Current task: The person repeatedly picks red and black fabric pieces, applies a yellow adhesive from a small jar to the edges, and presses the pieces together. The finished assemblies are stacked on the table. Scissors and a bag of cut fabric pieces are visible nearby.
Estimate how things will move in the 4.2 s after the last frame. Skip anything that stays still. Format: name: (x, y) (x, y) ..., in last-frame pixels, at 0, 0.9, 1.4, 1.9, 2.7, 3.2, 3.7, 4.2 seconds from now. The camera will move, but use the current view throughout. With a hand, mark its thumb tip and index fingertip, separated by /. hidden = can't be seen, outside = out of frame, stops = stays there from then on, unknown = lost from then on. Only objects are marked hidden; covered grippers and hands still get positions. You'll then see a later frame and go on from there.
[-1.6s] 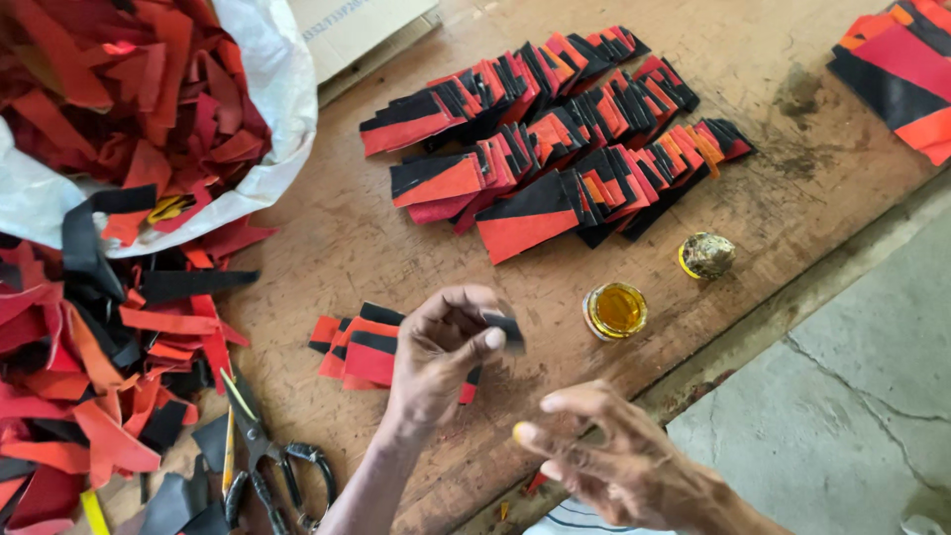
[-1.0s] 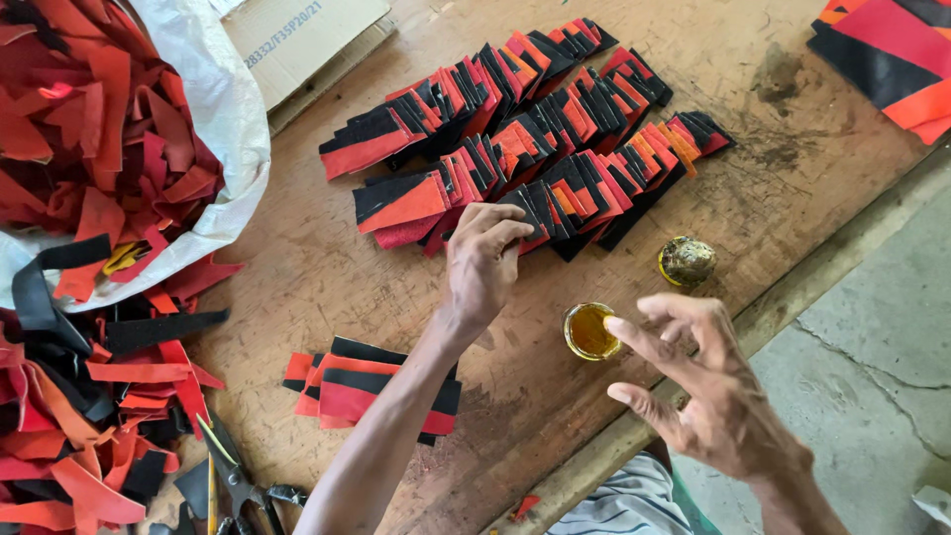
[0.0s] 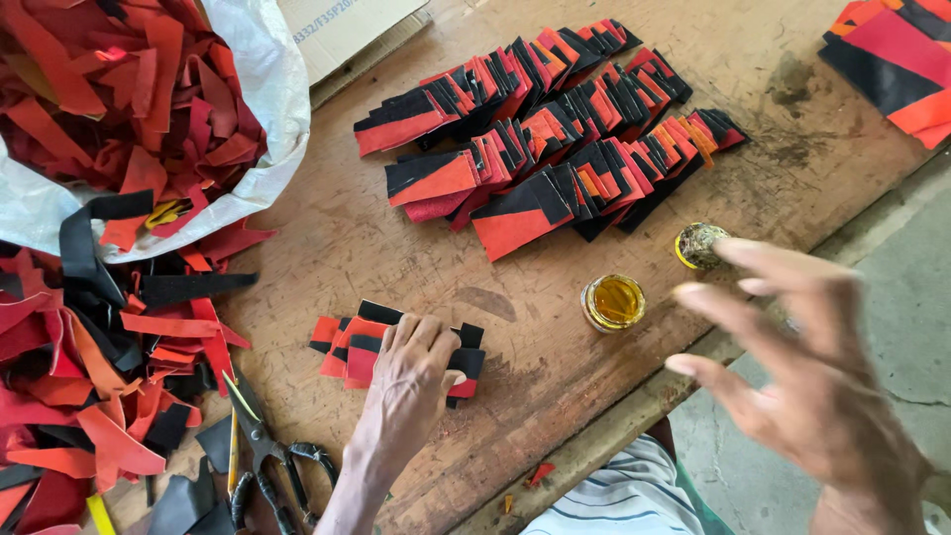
crimson and black fabric panel: (431, 372) (487, 389) (474, 362) (473, 351) (480, 333) (479, 342) (489, 361) (487, 335)
left hand: (461, 380)/(457, 345) (507, 373)/(506, 374) (492, 341)/(495, 350) (484, 326)/(492, 330) (491, 310)/(485, 307) (487, 319)/(496, 319) (505, 343)/(512, 343) (490, 321)/(489, 309)
right hand: (675, 370)/(688, 300) (533, 460)/(528, 361) (545, 405)/(529, 384) (530, 414)/(524, 368) (521, 401)/(567, 327) (531, 436)/(535, 367) (515, 403)/(520, 318) (534, 391)/(586, 283)

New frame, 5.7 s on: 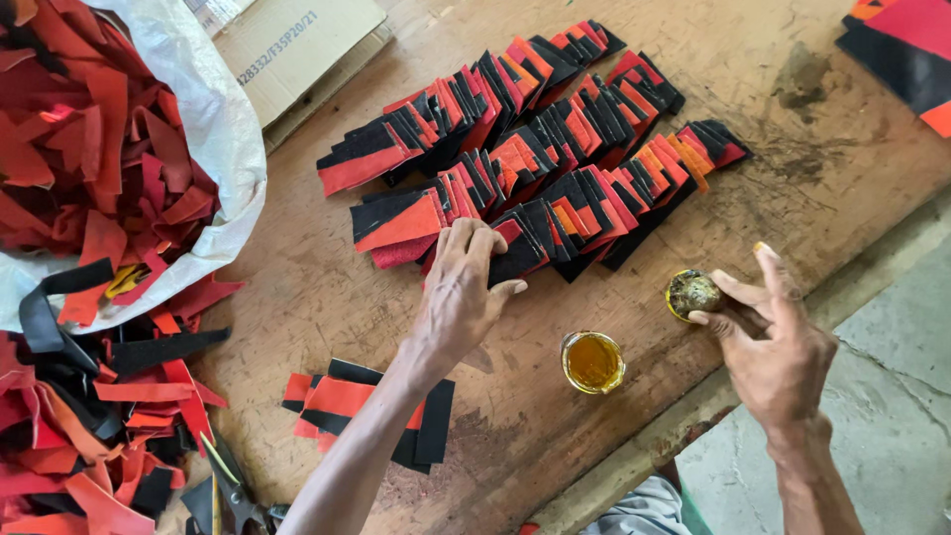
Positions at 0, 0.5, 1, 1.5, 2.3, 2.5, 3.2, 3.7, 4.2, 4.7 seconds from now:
glue-crusted yellow jar lid: (692, 296) (692, 294) (689, 271) stops
crimson and black fabric panel: (508, 248) (482, 261) stops
narrow black fabric strip: (435, 422) (435, 422) (435, 422) (435, 422) (456, 440) (481, 446) (501, 445) (488, 438) (479, 413) (475, 407)
left hand: (521, 290)/(498, 249) (496, 318)/(480, 270) (431, 425)/(436, 376) (432, 436)/(431, 394) (442, 459)/(456, 435) (473, 436)/(491, 444) (476, 462)/(485, 412) (462, 461)/(474, 398) (454, 461)/(458, 375) (451, 455)/(454, 371)
right hand: (703, 308)/(760, 241) (700, 316)/(753, 240) (687, 331)/(782, 253) (596, 443)/(583, 373) (619, 450)/(608, 395) (613, 457)/(599, 400) outside/(544, 451) (519, 528)/(504, 485) (511, 507)/(486, 497) (518, 503)/(485, 506)

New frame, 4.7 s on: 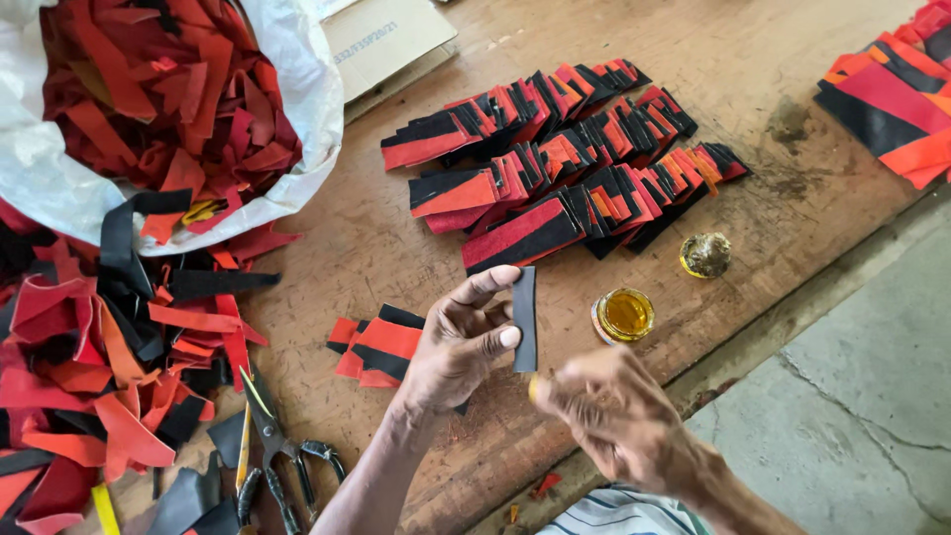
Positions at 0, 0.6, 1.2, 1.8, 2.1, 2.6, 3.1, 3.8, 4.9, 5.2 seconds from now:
narrow black fabric strip: (525, 320) (527, 334) (506, 305) (551, 219) stops
black fabric panel with red stripe: (392, 342) (392, 342) (392, 342) (392, 342) (392, 342) (392, 342) (440, 358) (496, 372) (487, 346) (499, 368)
left hand: (513, 338)/(516, 276) (513, 349)/(519, 286) (503, 322)/(494, 262) (548, 240)/(560, 220) (549, 246)/(561, 224) (468, 358)/(479, 322) (456, 360)/(462, 339) (506, 346)/(508, 324) (492, 320)/(492, 299) (505, 337)/(507, 315)
right hand: (558, 405)/(542, 379) (547, 372)/(546, 309) (564, 430)/(543, 400) (658, 348)/(665, 290) (650, 356)/(643, 294) (653, 358)/(641, 305) (696, 389)/(737, 321) (544, 446)/(535, 370) (535, 445)/(519, 414) (525, 387)/(532, 333)

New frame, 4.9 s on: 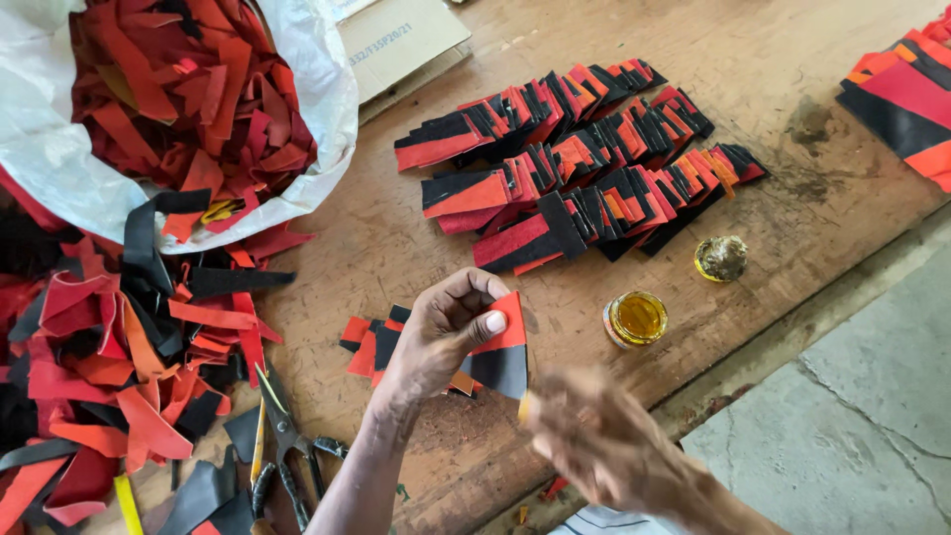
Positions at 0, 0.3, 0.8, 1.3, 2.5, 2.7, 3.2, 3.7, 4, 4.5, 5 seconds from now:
small glass jar of yellow glue: (636, 320) (636, 320) (636, 320) (636, 320) (644, 317) (644, 316) (619, 313) stops
black fabric panel with red stripe: (498, 346) (509, 368) (498, 348) (504, 252) (522, 230) stops
small tan fabric piece: hidden hidden hidden hidden (472, 366) (471, 364) (509, 351) (522, 356) (522, 356) (513, 353) (537, 357)
small stack of red and black fabric pieces: (377, 346) (377, 346) (377, 346) (377, 346) (424, 356) (427, 356) (455, 354) (443, 348) stops
left hand: (504, 320)/(505, 299) (517, 338)/(519, 316) (500, 316)/(500, 296) (542, 294)/(548, 267) (456, 370)/(449, 307) (456, 371)/(450, 316) (493, 362)/(472, 320) (490, 363)/(508, 343) (504, 378)/(508, 346) (510, 381)/(516, 360) (536, 358)/(546, 334)
right hand: (542, 445)/(527, 415) (534, 388)/(543, 335) (543, 449)/(526, 399) (675, 387)/(692, 332) (631, 354)/(699, 245) (627, 347)/(689, 248) (600, 351)/(659, 247) (618, 374)/(609, 314) (636, 366)/(618, 310) (695, 388)/(726, 324) (567, 450)/(577, 346)

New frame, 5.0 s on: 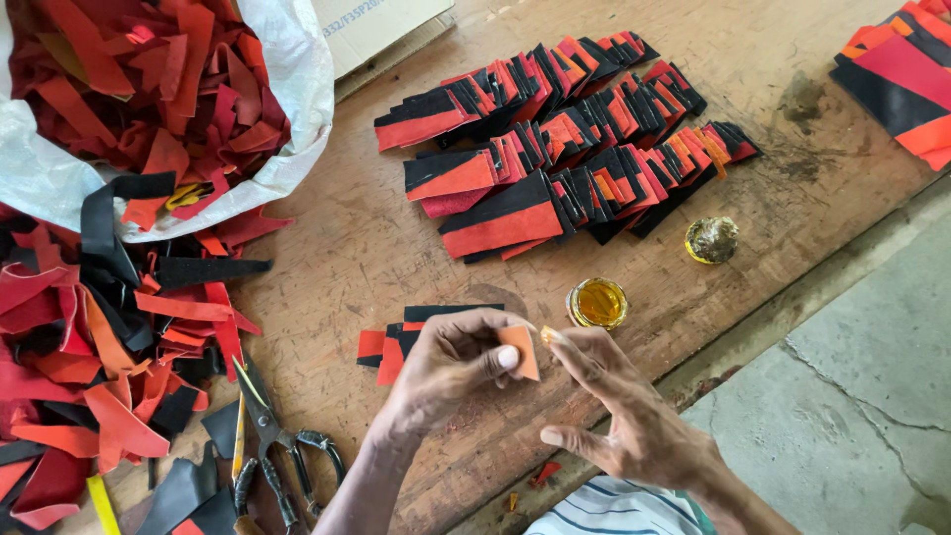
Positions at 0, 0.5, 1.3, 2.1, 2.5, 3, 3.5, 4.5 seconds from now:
small tan fabric piece: (519, 352) (517, 341) (503, 307) (543, 210) (531, 213) stops
orange and black fabric panel: hidden hidden (491, 342) (491, 342) (491, 342) (496, 349) (498, 337) (503, 375)
left hand: (518, 353)/(528, 328) (514, 339)/(513, 314) (504, 319)/(498, 306) (538, 240)/(540, 224) (506, 315)/(510, 290) (491, 356)/(482, 329) (494, 349)/(485, 324) (520, 364)/(524, 345)
right hand: (549, 444)/(558, 341) (549, 405)/(548, 350) (552, 450)/(538, 399) (639, 369)/(632, 296) (594, 356)/(597, 301) (654, 376)/(657, 321) (614, 391)/(614, 330) (540, 446)/(549, 349)

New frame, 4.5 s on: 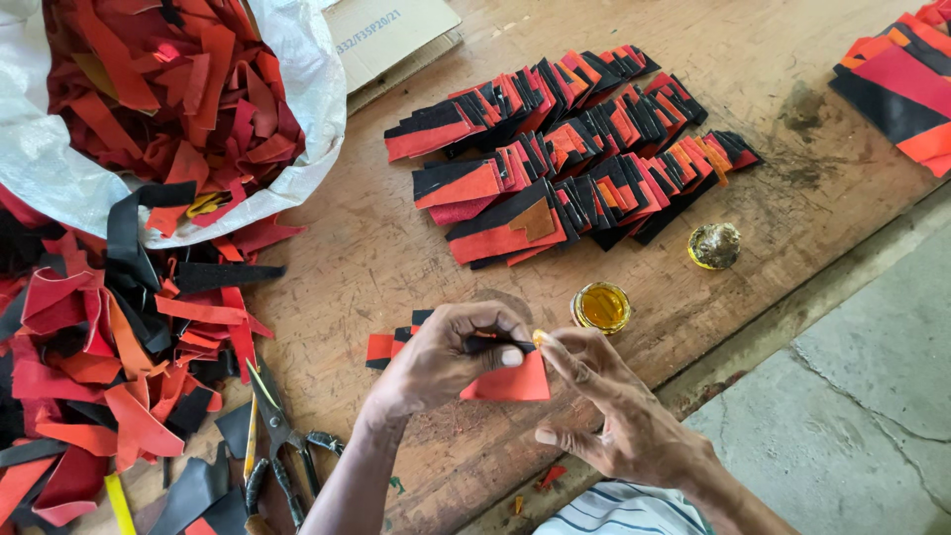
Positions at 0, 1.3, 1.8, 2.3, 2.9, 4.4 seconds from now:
orange and black fabric panel: (507, 374) (487, 284) (511, 220) (506, 228) stops
tan rectangular fabric piece: hidden (478, 354) (478, 354) (478, 354) (481, 360) (509, 339)
left hand: (523, 363)/(527, 345) (473, 301)/(483, 280) (526, 264)/(540, 224) (516, 262)/(522, 247) (473, 359)/(473, 335) (511, 352)/(511, 303)
right hand: (543, 445)/(551, 347) (585, 447)/(583, 393) (655, 375)/(660, 318) (615, 357)/(609, 297) (647, 372)/(638, 317) (539, 409)/(537, 335)

